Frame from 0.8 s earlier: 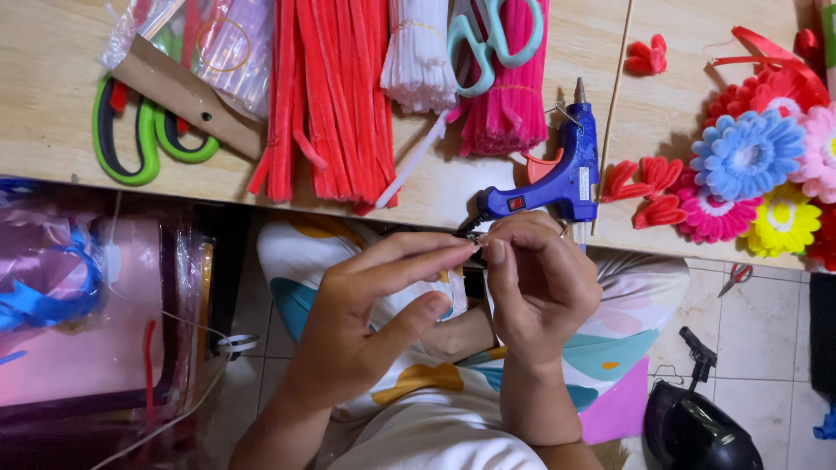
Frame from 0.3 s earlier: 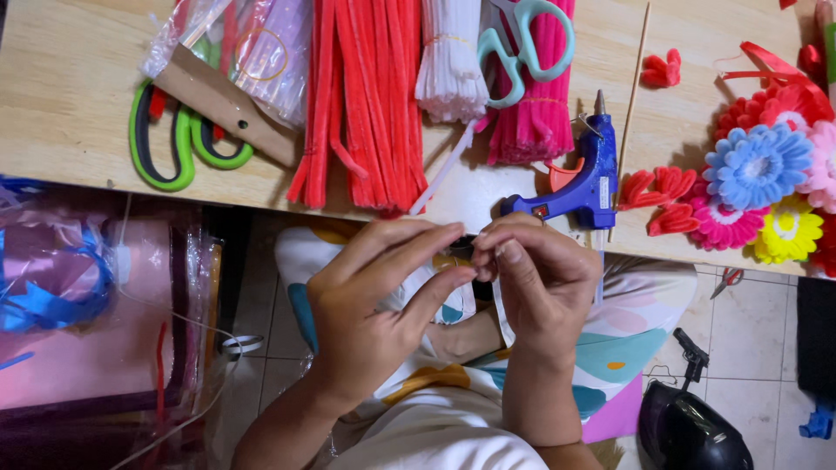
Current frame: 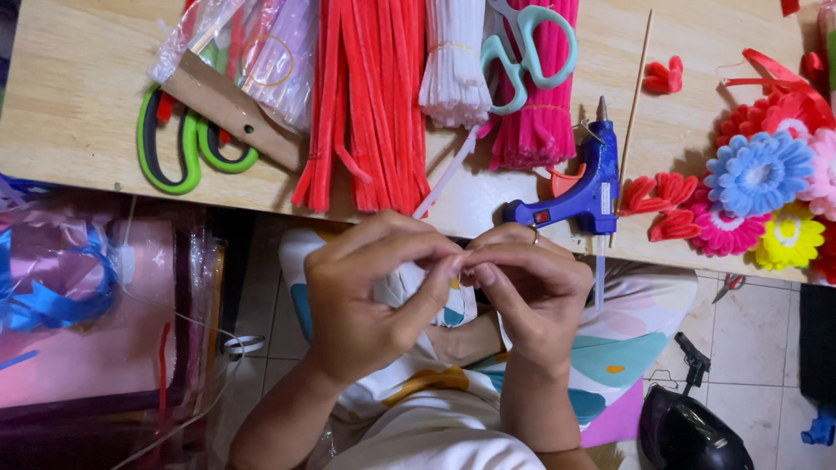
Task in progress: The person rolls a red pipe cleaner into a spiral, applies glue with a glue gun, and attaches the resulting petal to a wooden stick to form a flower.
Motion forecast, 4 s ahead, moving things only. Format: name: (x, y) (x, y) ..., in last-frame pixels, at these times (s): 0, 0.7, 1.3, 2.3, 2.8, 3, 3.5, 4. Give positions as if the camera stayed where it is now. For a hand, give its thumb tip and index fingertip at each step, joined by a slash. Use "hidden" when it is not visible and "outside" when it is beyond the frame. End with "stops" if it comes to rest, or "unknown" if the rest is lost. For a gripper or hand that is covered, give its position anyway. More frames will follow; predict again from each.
red pipe cleaner: hidden hidden (414, 181) (568, 279) (706, 323) (721, 338) (715, 322) (711, 320)
left hand: (457, 255)/(462, 254) (370, 198)/(380, 171) (398, 199)/(398, 177) (525, 198)/(530, 188) (706, 321)/(705, 306) (713, 341)/(715, 353) (704, 323)/(691, 368) (715, 327)/(711, 361)
right hand: (474, 265)/(465, 259) (404, 199)/(402, 195) (471, 291)/(468, 284) (757, 444)/(742, 436) (734, 303)/(728, 296) (746, 297)/(732, 292) (762, 311)/(730, 306) (723, 304)/(715, 296)

